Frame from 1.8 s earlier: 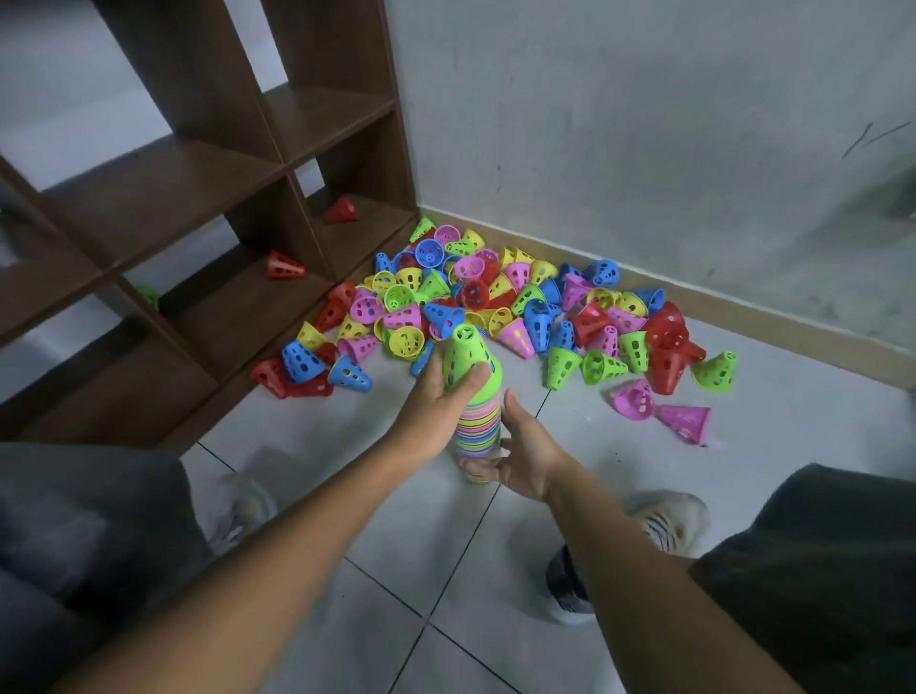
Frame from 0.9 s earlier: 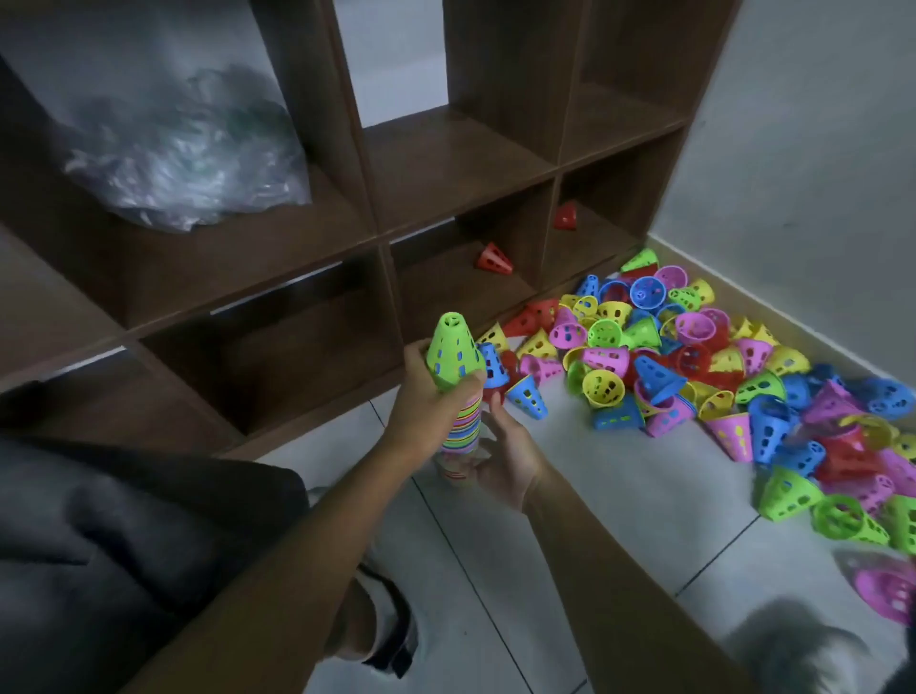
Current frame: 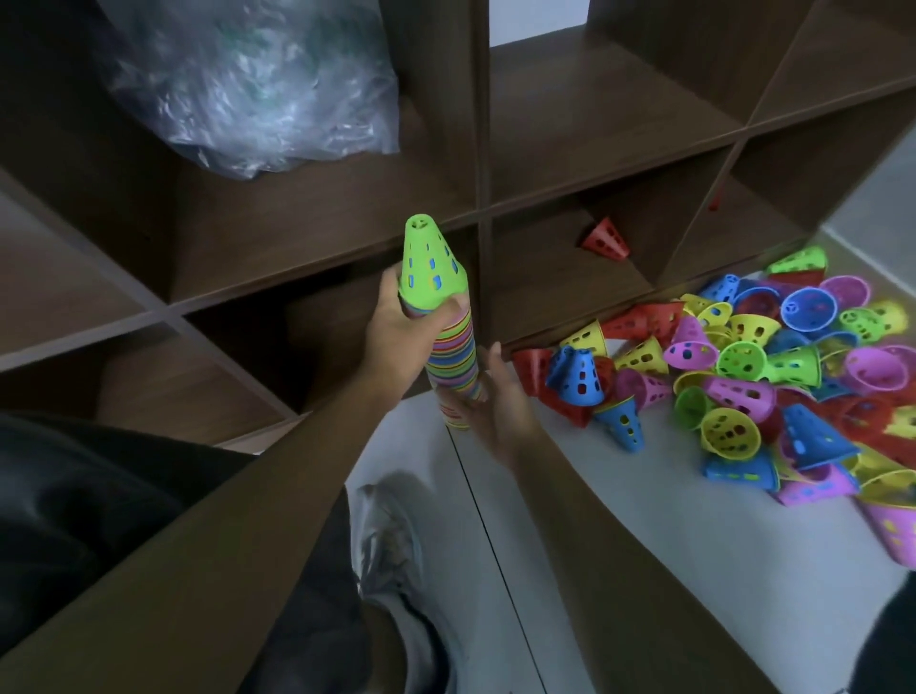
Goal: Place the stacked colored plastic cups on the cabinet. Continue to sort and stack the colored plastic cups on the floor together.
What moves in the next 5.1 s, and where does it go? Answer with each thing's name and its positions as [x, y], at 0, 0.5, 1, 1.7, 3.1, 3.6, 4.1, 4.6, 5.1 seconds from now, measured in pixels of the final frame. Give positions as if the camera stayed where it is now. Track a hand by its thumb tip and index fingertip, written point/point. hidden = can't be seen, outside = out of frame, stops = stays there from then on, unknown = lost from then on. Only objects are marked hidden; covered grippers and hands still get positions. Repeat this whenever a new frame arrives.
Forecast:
tall stack of colored cups: [445, 329] [453, 341] [454, 350] stops
blue perforated cup: [581, 379] [581, 379] [581, 379] [581, 379] [587, 383] [672, 453] [654, 476] [642, 479] hidden
blue perforated cup: [813, 438] [813, 438] [813, 438] [813, 438] [819, 447] [817, 448] [711, 443] [654, 456] [655, 477]
yellow perforated cup: [730, 434] [730, 434] [730, 434] [730, 434] [730, 434] [730, 434] [730, 434] [730, 434] [710, 436]
left hand: [463, 294]/[423, 264] [481, 311]/[447, 272] [484, 308]/[429, 211] [662, 336]/[674, 304] [588, 373]/[584, 351] [671, 453]/[682, 419] [649, 478]/[655, 448] [586, 424]/[589, 393] [591, 429]/[590, 394]
right hand: [490, 352]/[462, 354] [496, 389]/[482, 393] [579, 388]/[571, 404] [889, 374]/[880, 354] [795, 460]/[825, 434] [794, 449]/[816, 432] [696, 449]/[720, 425] [643, 472]/[652, 437] [694, 444]/[701, 419]

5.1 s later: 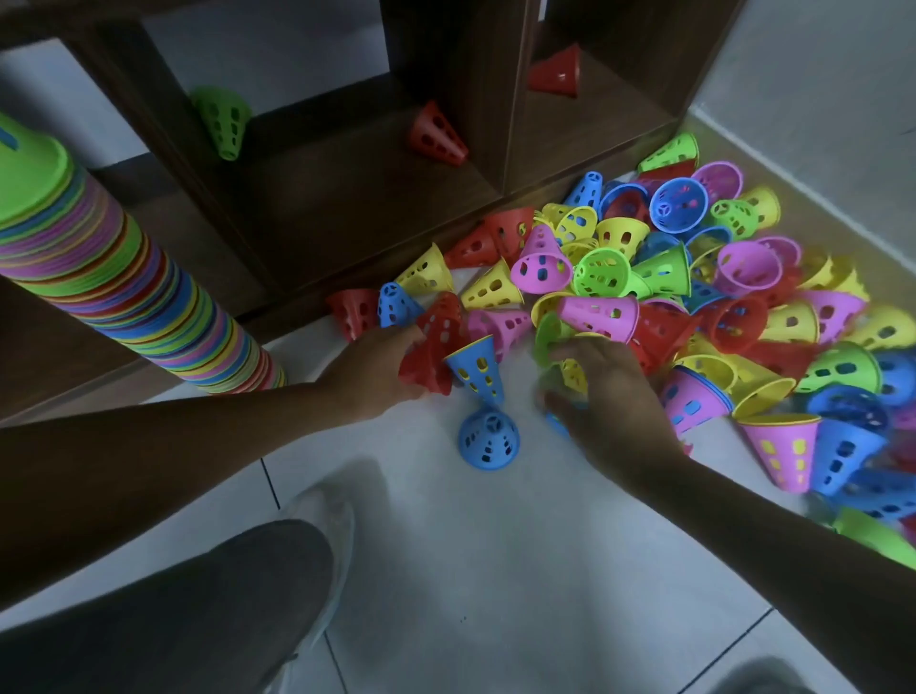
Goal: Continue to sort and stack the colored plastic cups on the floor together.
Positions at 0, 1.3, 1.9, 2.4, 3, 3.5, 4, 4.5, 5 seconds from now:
red perforated cup: [425, 366] [501, 399] [507, 459] [498, 478] hidden hidden hidden hidden hidden
yellow perforated cup: [570, 378] [599, 384] [597, 401] [519, 435] [511, 470] [511, 470] [511, 470] [511, 470] hidden
blue cup with yellow cup inside: [477, 368] [477, 368] [477, 368] [477, 368] [465, 386] [484, 362] [512, 436] [504, 453] [496, 473]
blue cup with green cup inside: [602, 442] [602, 442] [602, 442] [602, 442] [602, 442] [590, 437] [617, 413] [607, 396] [525, 433]
left hand: [430, 390]/[427, 345] [503, 431]/[494, 370] [508, 492]/[517, 425] [463, 383]/[462, 345] [434, 396]/[429, 392] [457, 390]/[452, 383] [477, 467]/[475, 426] [468, 466]/[468, 435] [446, 399]/[442, 382]
right hand: [541, 393]/[550, 358] [629, 416]/[609, 408] [606, 434]/[586, 428] [541, 462]/[532, 460] [558, 464]/[548, 465] [607, 441]/[614, 445] [643, 434]/[633, 447] [629, 433]/[622, 435] [557, 454]/[551, 471]

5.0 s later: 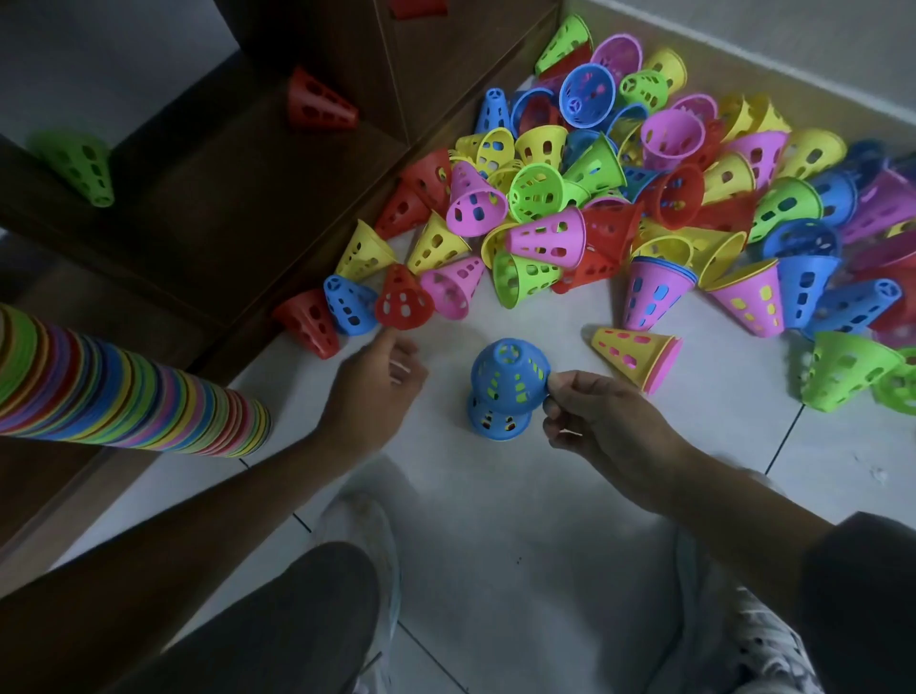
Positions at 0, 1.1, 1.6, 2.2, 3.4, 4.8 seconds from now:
blue cup with green cup inside: [510, 375] [494, 405] [494, 405] hidden hidden hidden
blue perforated cup: [351, 303] [365, 316] [428, 327] [500, 404] hidden hidden
pink perforated cup: [550, 238] [550, 238] [550, 238] [533, 250] [494, 401] [497, 399]
red perforated cup: [404, 299] [404, 299] [404, 299] [404, 299] [418, 323] [429, 454]
green perforated cup: [521, 278] [521, 278] [521, 278] [521, 278] [521, 278] [515, 306]
left hand: [425, 370]/[415, 355] [358, 316]/[343, 281] [416, 327]/[382, 282] [499, 426]/[502, 359] [415, 347]/[414, 304] [476, 445]/[453, 393]
right hand: [546, 382]/[546, 400] [543, 368]/[544, 389] [581, 254]/[591, 237] [557, 260]/[559, 272] [531, 395]/[530, 418] [538, 324]/[510, 283]

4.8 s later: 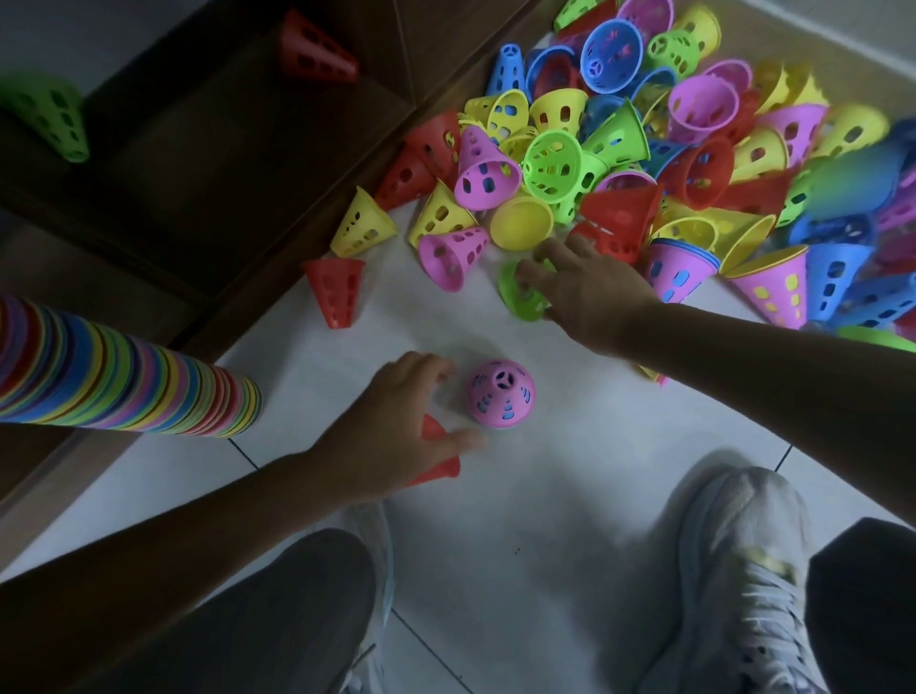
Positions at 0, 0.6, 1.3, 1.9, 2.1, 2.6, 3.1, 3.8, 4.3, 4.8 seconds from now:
red perforated cup: [435, 452] [421, 390] [498, 380] [512, 399] [498, 412] [498, 412] hidden hidden hidden hidden
green perforated cup: [525, 288] [543, 298] [590, 307] [564, 334] [540, 336] [517, 385] [513, 400] [513, 400] [513, 400] hidden
red perforated cup: [334, 289] [334, 289] [334, 289] [334, 289] [334, 289] [334, 289] [337, 302] [413, 330] [477, 382] [515, 400]
yellow cup with pink cup inside: [651, 373] [651, 373] [651, 373] [651, 373] [651, 373] [651, 373] [651, 373] [663, 348] [668, 342] [654, 339]
left hand: [482, 436]/[458, 379] [458, 430]/[425, 330] [506, 432]/[504, 323] [500, 434]/[502, 361] [466, 408]/[459, 343] [378, 320]/[339, 252] [371, 331]/[332, 274] [450, 357]/[400, 289] [485, 411]/[490, 333] [517, 429]/[524, 364]
right hand: [549, 307]/[521, 263] [531, 333]/[551, 256] [590, 309]/[587, 296] [560, 345]/[575, 315] [530, 364]/[549, 306] [513, 410]/[515, 352] [562, 365]/[575, 336] [651, 365]/[708, 303] [670, 352]/[689, 318] [673, 337]/[682, 300]

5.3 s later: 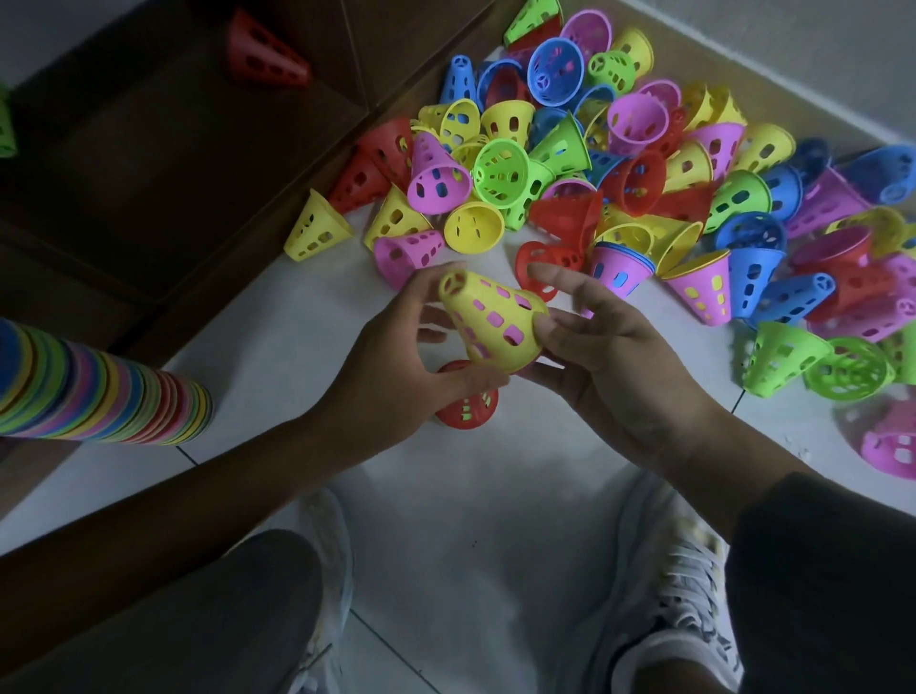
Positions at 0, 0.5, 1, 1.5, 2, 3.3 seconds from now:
yellow cup with pink cup inside: [495, 319] [463, 354] [464, 393] [480, 378] [489, 367] hidden
pink cup with blue cup inside: [618, 269] [618, 269] [614, 278] [575, 308] [555, 294] [487, 360]
left hand: [504, 374]/[468, 273] [485, 410]/[456, 349] [474, 430]/[465, 360] [487, 418]/[481, 348] [479, 394]/[466, 313] [501, 392]/[485, 327]
right hand: [537, 322]/[526, 277] [560, 313]/[556, 296] [644, 274]/[647, 251] [615, 307]/[607, 313] [613, 296]/[592, 306] [529, 352]/[532, 381]

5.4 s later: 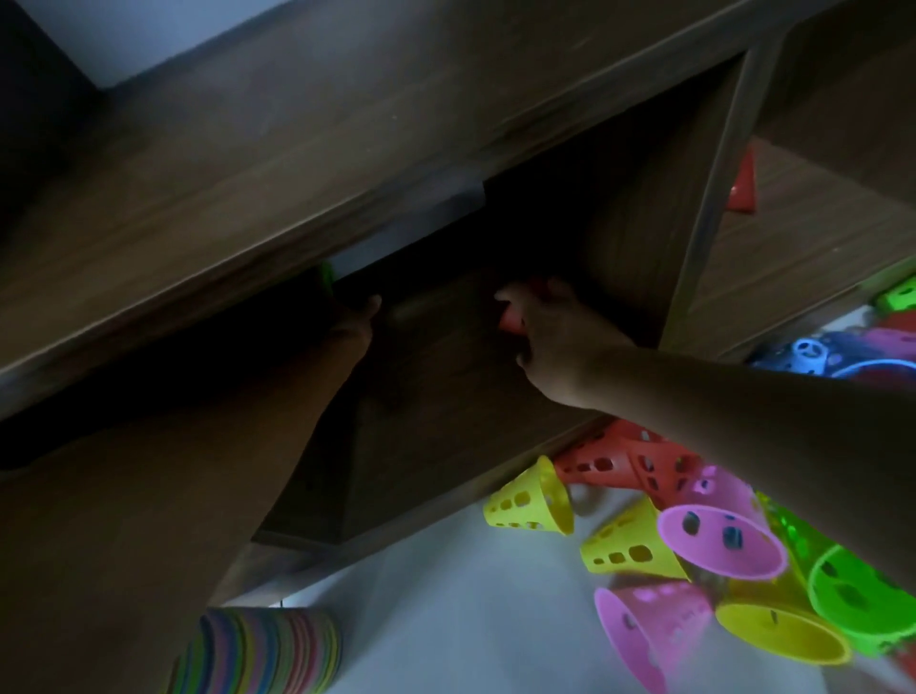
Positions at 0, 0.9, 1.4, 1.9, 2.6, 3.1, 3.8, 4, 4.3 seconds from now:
green perforated cup: [328, 275] [415, 312] [573, 593] hidden outside outside hidden hidden hidden
red perforated cup: [518, 313] [670, 459] [865, 672] outside outside outside outside stops
left hand: [378, 296]/[335, 302] [435, 340]/[434, 323] [574, 580]/[588, 515] outside outside outside outside outside/[650, 634] outside/[671, 630]
right hand: [532, 353]/[496, 281] [635, 507]/[684, 360] outside outside outside outside outside outside outside

